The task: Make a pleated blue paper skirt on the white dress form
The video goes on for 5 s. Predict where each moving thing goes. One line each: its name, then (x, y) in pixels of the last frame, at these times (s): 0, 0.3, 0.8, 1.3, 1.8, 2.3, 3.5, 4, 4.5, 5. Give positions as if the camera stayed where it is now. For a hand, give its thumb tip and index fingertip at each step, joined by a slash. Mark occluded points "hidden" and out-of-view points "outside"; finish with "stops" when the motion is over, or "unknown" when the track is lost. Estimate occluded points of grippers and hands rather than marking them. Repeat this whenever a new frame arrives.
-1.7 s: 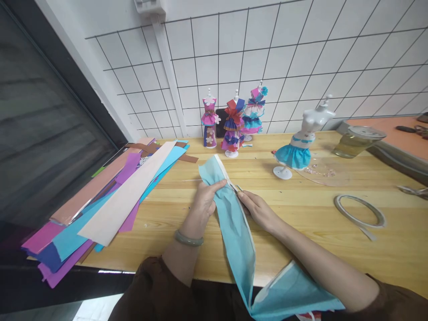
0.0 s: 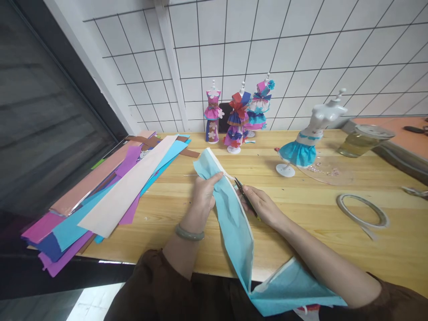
light blue paper strip with white edge: (239, 245) (238, 243) (240, 254) (242, 252) (242, 253) (240, 250) (241, 251) stops
black and yellow thread snips: (245, 197) (250, 196) (256, 183) (256, 182) (257, 181) (261, 181) (246, 198) (246, 196) stops
left hand: (226, 173)/(219, 172) (219, 170)/(210, 167) (244, 184)/(239, 177) (237, 179)/(230, 174) (240, 183)/(234, 178) (231, 177)/(224, 174) (238, 179)/(230, 176) (240, 180)/(233, 176) stops
right hand: (242, 185)/(240, 200) (248, 184)/(240, 199) (240, 189)/(243, 185) (243, 186)/(243, 187) (244, 186)/(244, 183) (251, 178)/(248, 184) (242, 186)/(245, 202) (243, 184)/(238, 195) (243, 183)/(240, 196) (243, 184)/(242, 196)

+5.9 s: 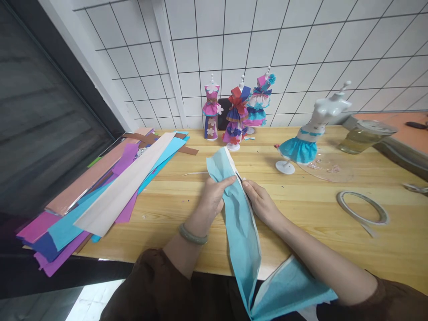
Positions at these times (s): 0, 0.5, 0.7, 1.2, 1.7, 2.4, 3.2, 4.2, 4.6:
right hand: (243, 182)/(241, 193) (243, 181)/(237, 192) (243, 181)/(236, 192) (245, 180)/(239, 189) (244, 179)/(241, 190) (244, 179)/(240, 190) (244, 179)/(242, 190) (239, 183)/(239, 195) (240, 182)/(233, 190)

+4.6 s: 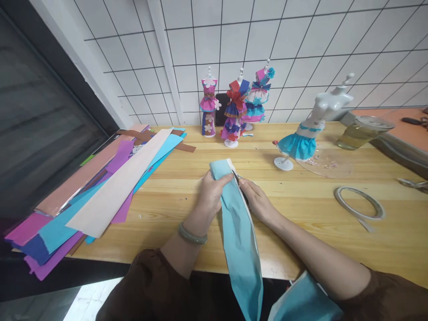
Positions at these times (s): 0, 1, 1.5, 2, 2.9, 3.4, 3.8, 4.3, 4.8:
light blue paper strip with white edge: (243, 254) (247, 257) (248, 257) (250, 258) (251, 258) (252, 258) stops

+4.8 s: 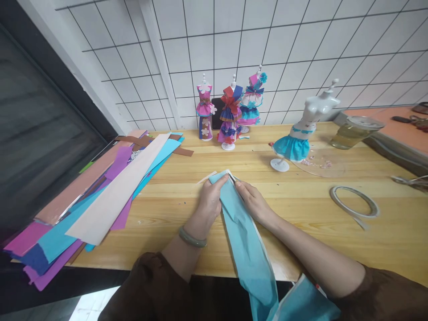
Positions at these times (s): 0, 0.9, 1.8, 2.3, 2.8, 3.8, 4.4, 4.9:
light blue paper strip with white edge: (253, 260) (254, 263) (255, 262) (255, 262) (255, 261) (256, 263) (227, 263) (206, 263)
black and yellow thread snips: (234, 182) (237, 182) (236, 182) (236, 182) (236, 181) (250, 170) (248, 181) (269, 176)
left hand: (231, 174)/(229, 174) (235, 177)/(232, 177) (235, 177)/(232, 177) (234, 177)/(232, 176) (235, 177)/(232, 177) (236, 178)/(232, 177) (210, 167)/(209, 165) (164, 160)/(163, 154)
right hand: (235, 182)/(232, 192) (237, 180)/(231, 189) (237, 180)/(233, 191) (237, 181)/(232, 190) (237, 181)/(234, 191) (250, 168)/(248, 177) (251, 186)/(255, 186) (268, 181)/(279, 182)

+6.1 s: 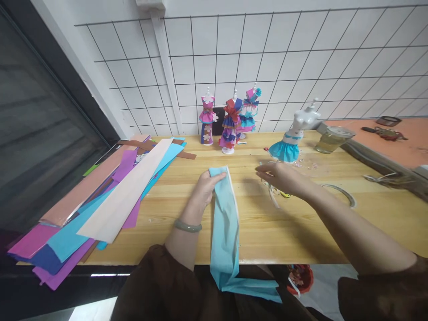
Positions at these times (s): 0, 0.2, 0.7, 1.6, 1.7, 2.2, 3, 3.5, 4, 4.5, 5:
light blue paper strip with white edge: (225, 243) (226, 247) (232, 216) (284, 154) (287, 163) (264, 200) (253, 206) (255, 206) (258, 207) (252, 205) (247, 205)
left hand: (228, 173)/(224, 170) (236, 180)/(231, 172) (242, 190)/(241, 181) (243, 196)/(242, 188) (242, 197)/(241, 185) (210, 207)/(217, 194) (260, 243)/(246, 212) (240, 238)/(231, 211) (203, 232)/(191, 211) (194, 229)/(184, 211) (191, 229)/(179, 210)
right hand: (262, 175)/(259, 177) (235, 174)/(233, 172) (244, 140)/(243, 134) (387, 89)/(417, 61) (382, 125)/(414, 101) (347, 205)/(353, 195) (271, 235)/(266, 209) (268, 238)/(259, 216) (270, 241)/(260, 217) (285, 235)/(278, 213) (315, 230)/(312, 210)

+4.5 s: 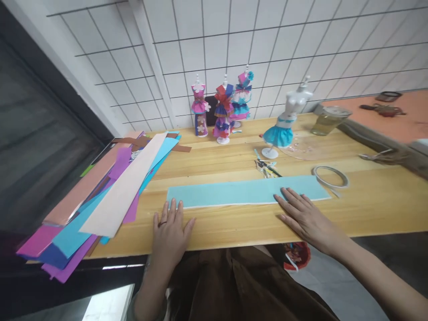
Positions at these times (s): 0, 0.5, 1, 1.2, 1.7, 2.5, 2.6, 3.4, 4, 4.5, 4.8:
light blue paper strip with white edge: (246, 192) (242, 192) (249, 192) (249, 192) (249, 192) (249, 192) (249, 192) (249, 192) (249, 191) (246, 167) (241, 155)
white dress form with blue skirt: (286, 121) (286, 121) (286, 121) (286, 121) (294, 111) (216, 136) (213, 139) (190, 139) (183, 139) (203, 138) (210, 147)
left hand: (191, 219)/(182, 203) (189, 219)/(176, 202) (187, 218)/(177, 202) (187, 218)/(176, 202) (188, 218)/(173, 202) (203, 159)/(198, 147) (210, 154)/(205, 142) (193, 148)/(186, 138) (189, 146)/(184, 139) (204, 152)/(203, 147) (211, 159)/(209, 151)
right hand: (280, 217)/(273, 198) (309, 211)/(306, 193) (308, 171)/(304, 162) (303, 138)/(306, 127) (285, 115)/(287, 112) (217, 140)/(212, 134) (215, 143)/(209, 136) (213, 180)/(213, 181) (219, 192)/(218, 192) (231, 153)/(233, 158) (227, 145)/(233, 150)

